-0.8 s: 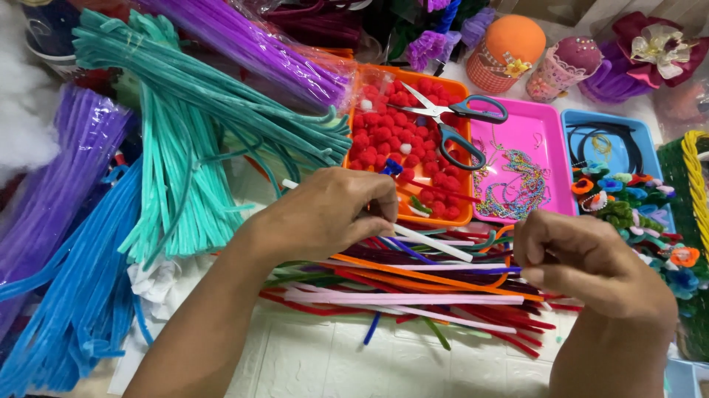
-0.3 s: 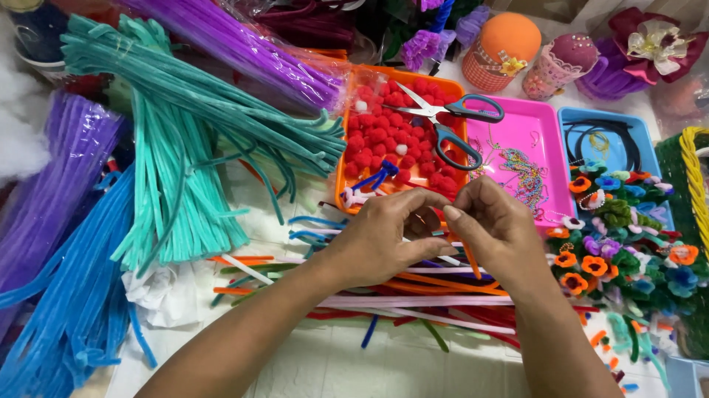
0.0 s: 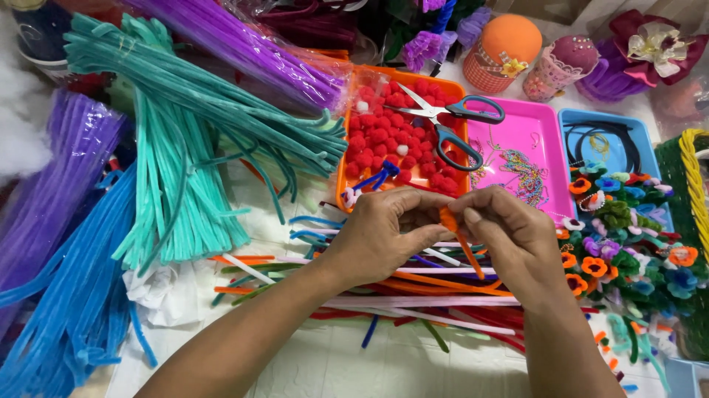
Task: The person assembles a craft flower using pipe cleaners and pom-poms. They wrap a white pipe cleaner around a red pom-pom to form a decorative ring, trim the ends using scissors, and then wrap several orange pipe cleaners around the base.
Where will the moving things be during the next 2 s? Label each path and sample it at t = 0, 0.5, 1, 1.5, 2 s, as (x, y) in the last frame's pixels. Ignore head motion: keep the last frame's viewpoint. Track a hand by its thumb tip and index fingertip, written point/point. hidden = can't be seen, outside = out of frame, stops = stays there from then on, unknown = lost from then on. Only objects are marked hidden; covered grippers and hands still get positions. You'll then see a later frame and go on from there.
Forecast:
orange pipe cleaner: (462, 241) (469, 261) (465, 245) (480, 249) (455, 235)
left hand: (450, 233)/(454, 204) (432, 203)/(436, 189) (426, 197)/(429, 185) (430, 202)/(437, 189) (422, 193)/(421, 187)
right hand: (466, 213)/(451, 210) (475, 207)/(454, 194) (474, 264)/(455, 247) (498, 279)/(465, 267) (469, 257)/(456, 262)

